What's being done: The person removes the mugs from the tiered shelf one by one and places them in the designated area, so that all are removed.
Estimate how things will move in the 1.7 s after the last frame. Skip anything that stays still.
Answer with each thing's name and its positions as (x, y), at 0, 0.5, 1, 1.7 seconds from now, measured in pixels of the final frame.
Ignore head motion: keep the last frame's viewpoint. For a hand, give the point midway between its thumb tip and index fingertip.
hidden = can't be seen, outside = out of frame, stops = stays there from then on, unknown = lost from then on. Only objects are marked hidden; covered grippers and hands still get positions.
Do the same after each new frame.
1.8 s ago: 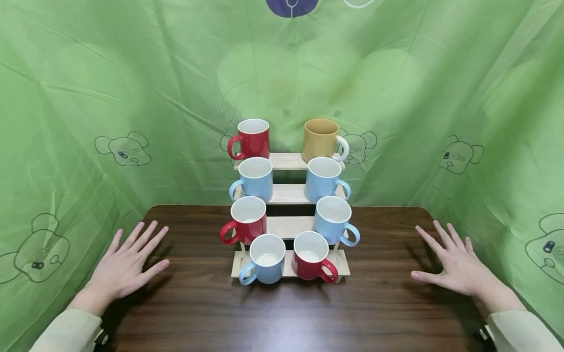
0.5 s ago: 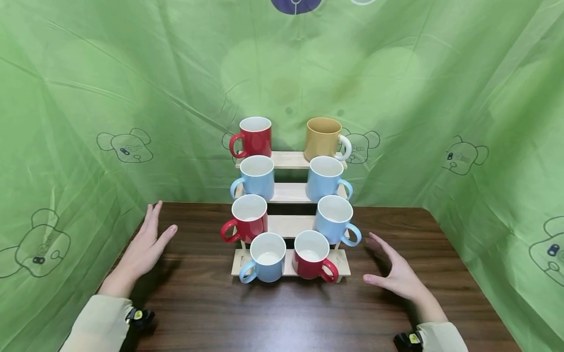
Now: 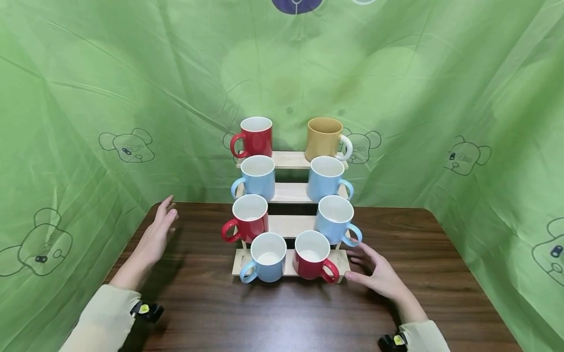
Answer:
left hand: (168, 202) (182, 180) (207, 145) (240, 124)

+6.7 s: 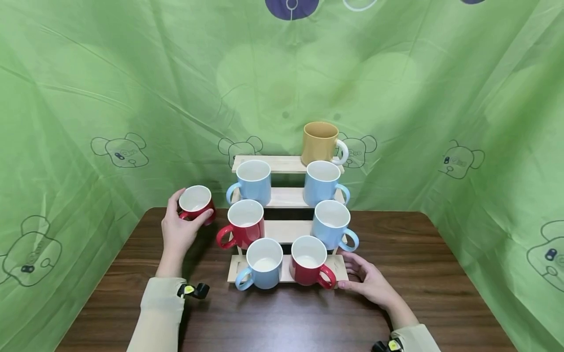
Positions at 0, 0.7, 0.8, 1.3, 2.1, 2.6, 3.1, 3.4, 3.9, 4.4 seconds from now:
red ceramic mug: (196, 204) (202, 214) (204, 215) (207, 216) (208, 221) stops
left hand: (193, 200) (198, 210) (200, 211) (204, 212) (204, 217) (203, 219) (204, 220) (204, 219) (197, 220) (187, 228)

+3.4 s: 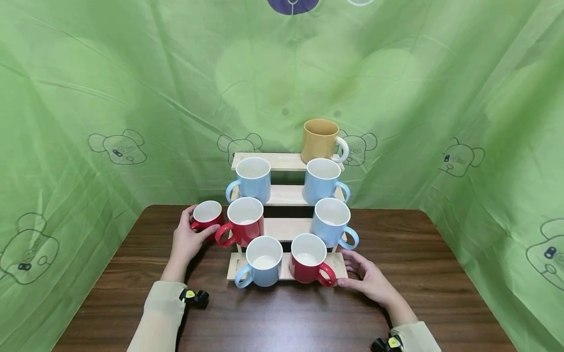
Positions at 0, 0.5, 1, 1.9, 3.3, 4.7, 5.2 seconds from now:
left hand: (203, 217) (196, 218) (186, 226) (217, 248) (233, 268) stops
right hand: (338, 267) (338, 267) (338, 268) (338, 268) (338, 268) (348, 263) (365, 223)

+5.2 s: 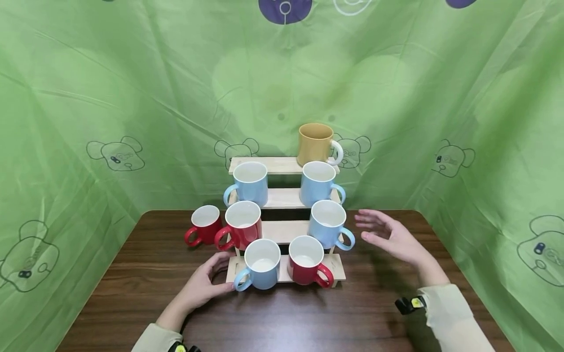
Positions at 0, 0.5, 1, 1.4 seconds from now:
right hand: (361, 224) (360, 195) (361, 164) (345, 144)

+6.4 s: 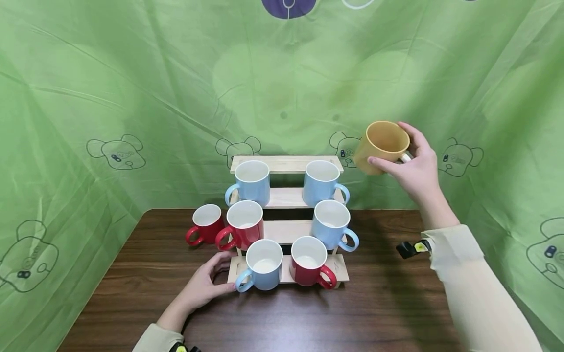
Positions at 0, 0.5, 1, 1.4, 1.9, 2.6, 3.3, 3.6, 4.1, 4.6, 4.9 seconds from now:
yellow mug with white handle: (382, 148) (387, 164) (384, 182) (381, 192) (379, 201) (376, 208) (372, 211) (371, 212) (366, 216) stops
right hand: (386, 140) (391, 159) (389, 178) (386, 189) (382, 198) (380, 206) (374, 208) (372, 209) (368, 213) stops

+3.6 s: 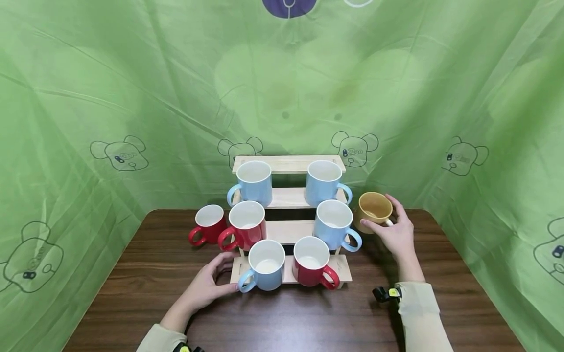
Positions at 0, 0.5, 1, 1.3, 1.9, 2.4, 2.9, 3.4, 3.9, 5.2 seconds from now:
yellow mug with white handle: (374, 212) (369, 216) (368, 219) stops
right hand: (375, 208) (371, 213) (371, 215) (370, 215) (369, 216) (369, 216) (368, 216) (369, 216) (373, 213) (374, 178)

